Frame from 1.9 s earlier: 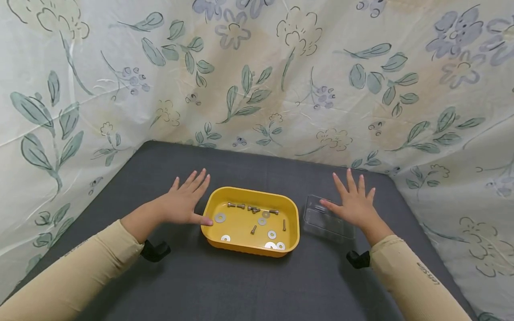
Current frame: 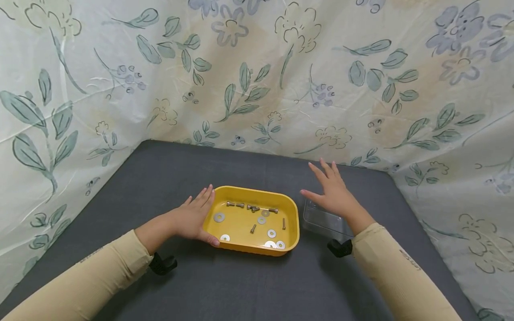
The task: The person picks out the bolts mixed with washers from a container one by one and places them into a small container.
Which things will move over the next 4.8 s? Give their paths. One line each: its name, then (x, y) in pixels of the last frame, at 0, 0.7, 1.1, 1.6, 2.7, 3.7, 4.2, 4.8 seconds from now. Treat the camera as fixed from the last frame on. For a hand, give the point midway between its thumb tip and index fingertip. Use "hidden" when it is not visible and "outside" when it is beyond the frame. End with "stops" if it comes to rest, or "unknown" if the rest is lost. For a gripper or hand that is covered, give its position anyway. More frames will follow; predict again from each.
right hand: (307, 178) (281, 186) (265, 192) (255, 206) (255, 227) (255, 229) (251, 224) (253, 225)

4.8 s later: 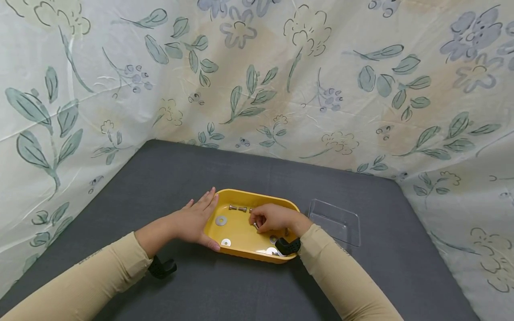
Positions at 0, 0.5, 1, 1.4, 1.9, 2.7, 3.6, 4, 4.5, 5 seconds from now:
small silver bolt: (256, 226) (255, 223) (254, 209) (265, 200) (289, 194) (320, 205) (320, 212) (320, 212) (320, 212) hidden
right hand: (255, 230) (255, 225) (256, 210) (266, 202) (290, 198) (322, 209) (327, 212) (323, 209) (313, 204) (295, 205)

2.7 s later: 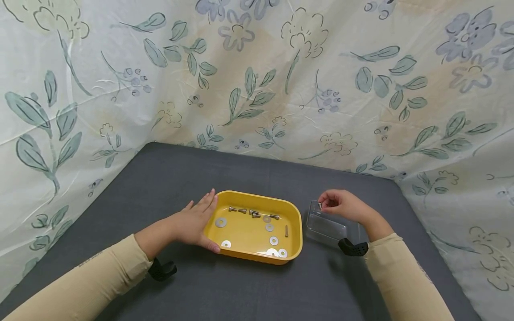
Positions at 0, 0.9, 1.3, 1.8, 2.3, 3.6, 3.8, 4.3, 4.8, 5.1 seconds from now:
right hand: (322, 209) (326, 213) (322, 210) (312, 205) (294, 206) (271, 228) (267, 228) (271, 224) (278, 220) (280, 221)

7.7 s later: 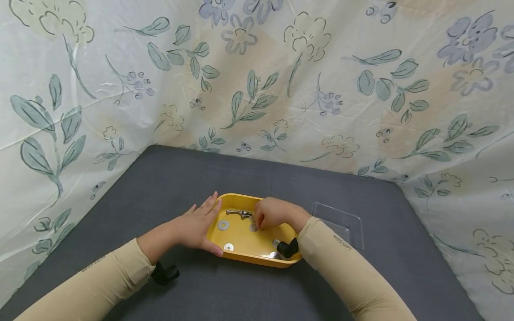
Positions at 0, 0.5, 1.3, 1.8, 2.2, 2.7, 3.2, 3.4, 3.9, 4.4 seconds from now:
small silver bolt: hidden (261, 224) (260, 222) (260, 222) (260, 223) (259, 223) (258, 222) (258, 222) (261, 213) (276, 203)
right hand: (261, 227) (263, 222) (259, 226) (264, 226) (263, 228) (261, 225) (259, 224) (259, 224) (263, 216) (275, 206)

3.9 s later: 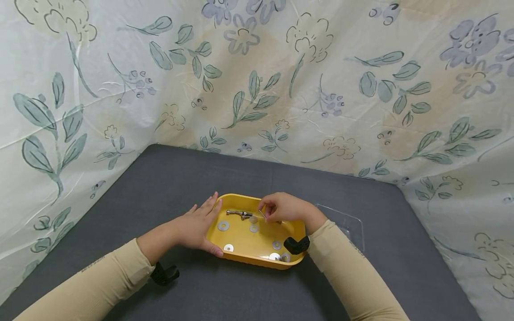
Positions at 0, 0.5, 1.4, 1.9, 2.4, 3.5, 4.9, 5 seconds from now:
small silver bolt: (262, 214) (277, 204) (312, 198) (328, 203) (334, 208) (324, 237) hidden hidden
right hand: (264, 217) (276, 207) (313, 201) (328, 207) (337, 211) (337, 211) (288, 204) (286, 205)

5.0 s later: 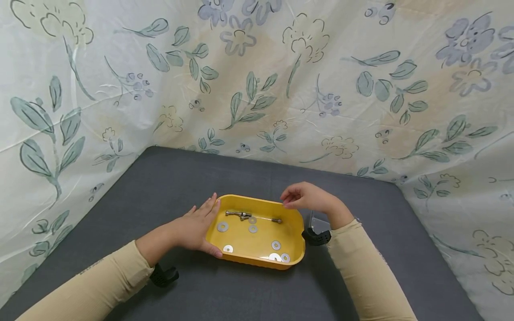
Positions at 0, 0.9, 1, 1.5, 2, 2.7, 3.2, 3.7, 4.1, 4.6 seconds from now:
small silver bolt: (276, 220) (273, 225) (273, 225) (271, 228) (260, 229) (257, 228) (255, 226) (256, 225) (256, 227) (257, 230)
right hand: (284, 206) (272, 219) (272, 220) (271, 226) (263, 228) (258, 228) stops

